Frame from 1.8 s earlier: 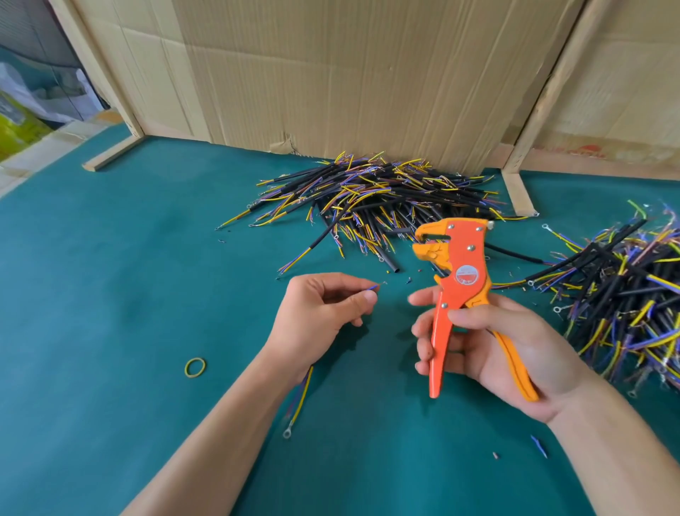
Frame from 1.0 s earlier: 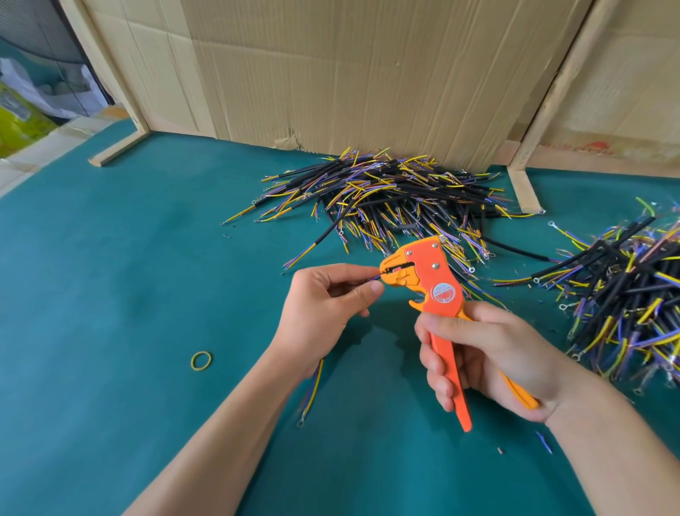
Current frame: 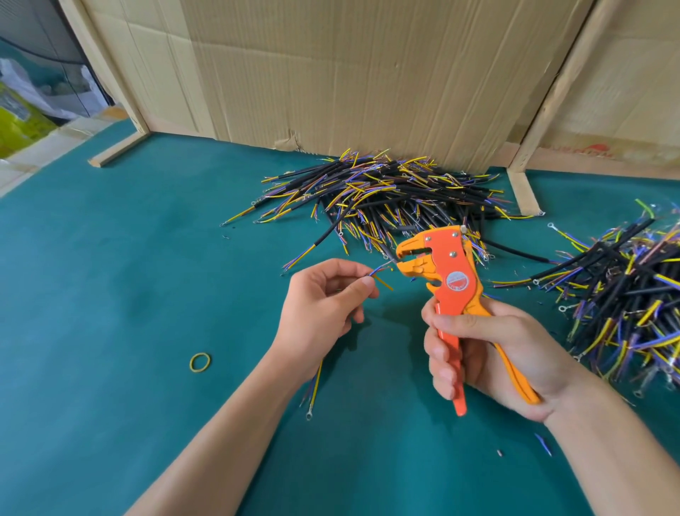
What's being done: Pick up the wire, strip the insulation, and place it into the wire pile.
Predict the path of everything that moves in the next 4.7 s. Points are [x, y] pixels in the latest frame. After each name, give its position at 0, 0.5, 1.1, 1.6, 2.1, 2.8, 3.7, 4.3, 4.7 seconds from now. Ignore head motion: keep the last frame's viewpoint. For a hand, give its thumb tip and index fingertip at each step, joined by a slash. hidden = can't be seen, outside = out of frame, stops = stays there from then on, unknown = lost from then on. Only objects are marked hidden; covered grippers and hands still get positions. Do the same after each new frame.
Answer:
orange wire stripper: [457, 295] [442, 306] [445, 307] [453, 298] [443, 304] [447, 305] [448, 304] [437, 307] [446, 298]
left hand: [369, 280]/[369, 280] [363, 271]/[367, 281] [367, 272]/[372, 281] [371, 272]/[376, 281] [372, 277]/[377, 284] [377, 280]/[371, 286] [372, 279]/[382, 256] [382, 279]/[384, 278] [367, 278]/[372, 280]
right hand: [427, 323]/[428, 323] [424, 344]/[411, 333] [417, 334]/[421, 336] [418, 322]/[437, 335] [421, 332]/[418, 334] [421, 326]/[426, 340] [422, 322]/[431, 341] [409, 329]/[423, 338] [420, 324]/[419, 331]

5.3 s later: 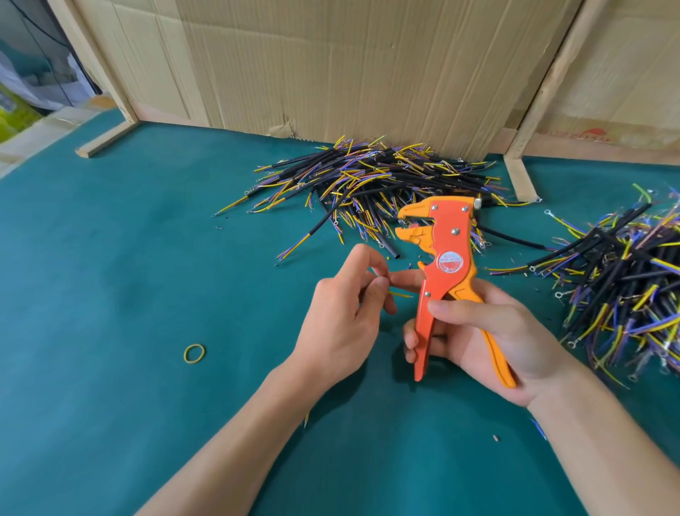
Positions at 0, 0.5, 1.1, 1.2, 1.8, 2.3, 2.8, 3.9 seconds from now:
orange wire stripper: [448, 276] [444, 277] [437, 280] [437, 280] [442, 277] [449, 273] [448, 273] [434, 300]
black sleeved wire with colored leads: [342, 340] [340, 337] [344, 332] [347, 333] [347, 344] [378, 352] [373, 353] [314, 303]
left hand: [380, 277]/[383, 280] [379, 276]/[380, 267] [372, 270]/[372, 272] [371, 271]/[377, 269] [383, 282]/[377, 284] [384, 278]/[379, 277] [384, 277]/[373, 278] [355, 266]/[355, 247]
right hand: [423, 307]/[392, 282] [420, 310]/[386, 280] [415, 313]/[384, 286] [416, 314]/[383, 285] [421, 308]/[386, 274] [427, 303]/[391, 271] [426, 301]/[390, 270] [411, 321]/[394, 329]

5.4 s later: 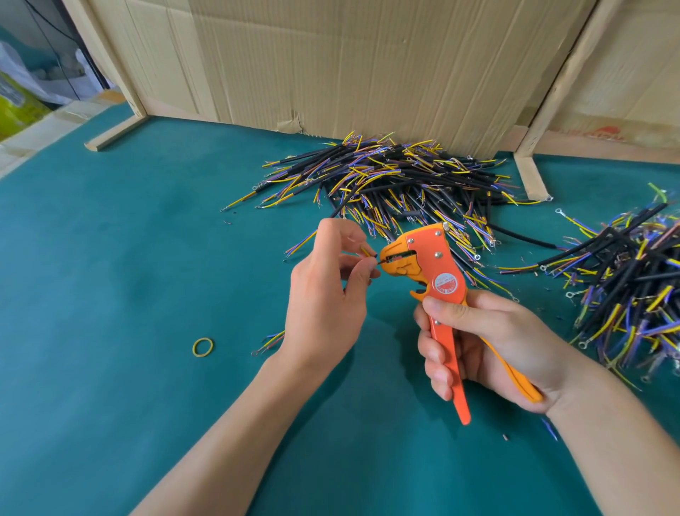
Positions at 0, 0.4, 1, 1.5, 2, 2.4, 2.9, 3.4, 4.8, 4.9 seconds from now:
orange wire stripper: [446, 297] [445, 296] [445, 295] [447, 298] [447, 299] [448, 298] [449, 284] [462, 282] [487, 276] [502, 267]
black sleeved wire with colored leads: [324, 300] [326, 299] [322, 298] [322, 299] [320, 293] [319, 293] [330, 292] [328, 280] hidden hidden
black sleeved wire with colored leads: hidden hidden hidden hidden hidden hidden hidden hidden [373, 230] [416, 255]
left hand: [365, 259]/[361, 243] [369, 260]/[370, 244] [367, 252]/[364, 262] [366, 255]/[365, 262] [373, 259]/[371, 262] [371, 256]/[370, 261] [361, 253]/[362, 258] [358, 257]/[368, 272] [373, 238]/[367, 260] [397, 275]/[414, 279]
right hand: [420, 308]/[420, 327] [419, 308]/[418, 325] [418, 308]/[419, 323] [426, 319]/[416, 326] [424, 316]/[417, 328] [426, 309]/[419, 325] [417, 293]/[432, 317] [435, 303]/[420, 300] [467, 298]/[430, 284] [476, 284]/[437, 267]

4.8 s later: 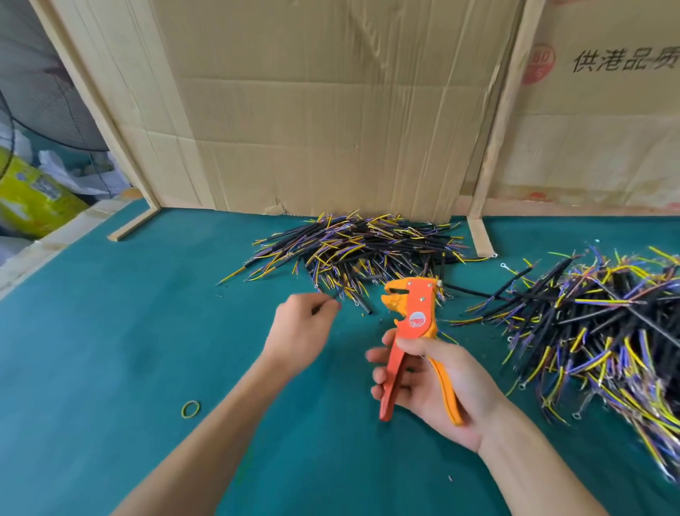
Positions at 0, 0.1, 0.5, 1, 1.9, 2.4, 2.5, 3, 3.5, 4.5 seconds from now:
orange wire stripper: [415, 331] [428, 322] [473, 305] [457, 306] [422, 319] [405, 327] [405, 326] [412, 324] [407, 328] [492, 296]
black sleeved wire with colored leads: [336, 296] [369, 315] [407, 343] [403, 337] [369, 385] [350, 388] [349, 390] [346, 387] [347, 390] [402, 310]
left hand: [336, 303]/[334, 321] [352, 334]/[370, 337] [388, 373]/[399, 367] [389, 365]/[393, 359] [373, 334]/[375, 335] [356, 331]/[355, 333] [354, 330]/[353, 333] [349, 327]/[350, 332] [359, 333]/[354, 324] [359, 340]/[363, 335]
right hand: [393, 351]/[378, 341] [405, 338]/[382, 325] [448, 316]/[418, 295] [437, 321]/[413, 303] [402, 340]/[373, 321] [387, 350]/[362, 327] [388, 350]/[362, 328] [395, 349]/[368, 331] [392, 352]/[364, 333] [479, 300]/[438, 286]

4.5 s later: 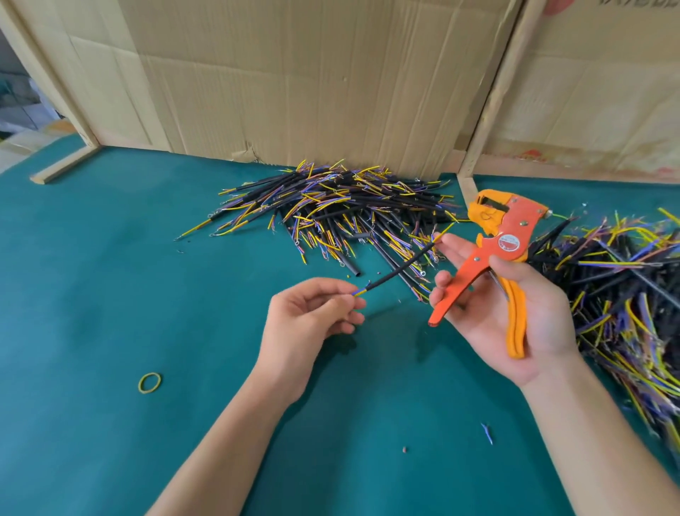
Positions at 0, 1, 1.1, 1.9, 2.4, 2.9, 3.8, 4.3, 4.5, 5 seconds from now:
orange wire stripper: [501, 255] [476, 267] [472, 268] [464, 273] [459, 311] [448, 280] [442, 280] [444, 273] [449, 270] [495, 256]
black sleeved wire with colored leads: [398, 270] [369, 262] [366, 264] [337, 233] hidden hidden hidden hidden hidden hidden
black sleeved wire with colored leads: hidden hidden hidden hidden hidden hidden [377, 304] [393, 311] [396, 303] [393, 275]
left hand: [349, 303]/[354, 298] [300, 263]/[313, 250] [297, 261]/[309, 248] [297, 264]/[305, 248] [465, 224]/[474, 222] [335, 243]/[326, 250] [368, 353]/[356, 359] [393, 356]/[382, 362] [390, 367]/[385, 366] [336, 303]/[345, 303]
right hand: [489, 260]/[439, 245] [467, 274]/[423, 265] [464, 277]/[422, 268] [450, 282]/[411, 266] [432, 294]/[404, 279] [425, 300]/[395, 280] [427, 297]/[388, 289] [436, 292]/[390, 280] [442, 285]/[394, 274] [482, 262]/[436, 245]

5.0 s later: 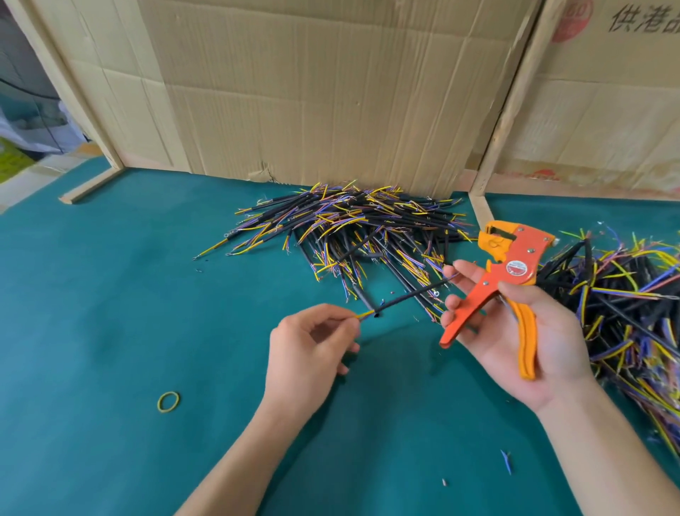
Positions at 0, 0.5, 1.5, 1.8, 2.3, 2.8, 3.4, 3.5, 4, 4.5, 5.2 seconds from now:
orange wire stripper: [510, 280] [411, 322] [427, 303] [420, 308] [406, 317] [410, 314] [409, 322] [404, 328] [403, 335] [409, 328] [405, 336]
black sleeved wire with colored leads: [407, 297] [309, 311] [331, 361] [335, 370] [334, 379] [331, 376] [314, 367] stops
left hand: [351, 324]/[360, 325] [252, 273]/[251, 277] [364, 326]/[366, 309] [367, 329]/[367, 312] [362, 321]/[357, 315] [356, 314]/[355, 312] [328, 300]/[329, 299] [327, 300]/[330, 299] [336, 304]/[343, 303] stops
right hand: [497, 286]/[450, 267] [404, 352]/[359, 339] [414, 326]/[368, 297] [401, 333]/[367, 304] [389, 346]/[357, 314] [390, 341]/[358, 310] [393, 351]/[363, 334] [389, 363]/[360, 345] [373, 368]/[373, 367] [382, 361]/[378, 357] [377, 370]/[384, 368]

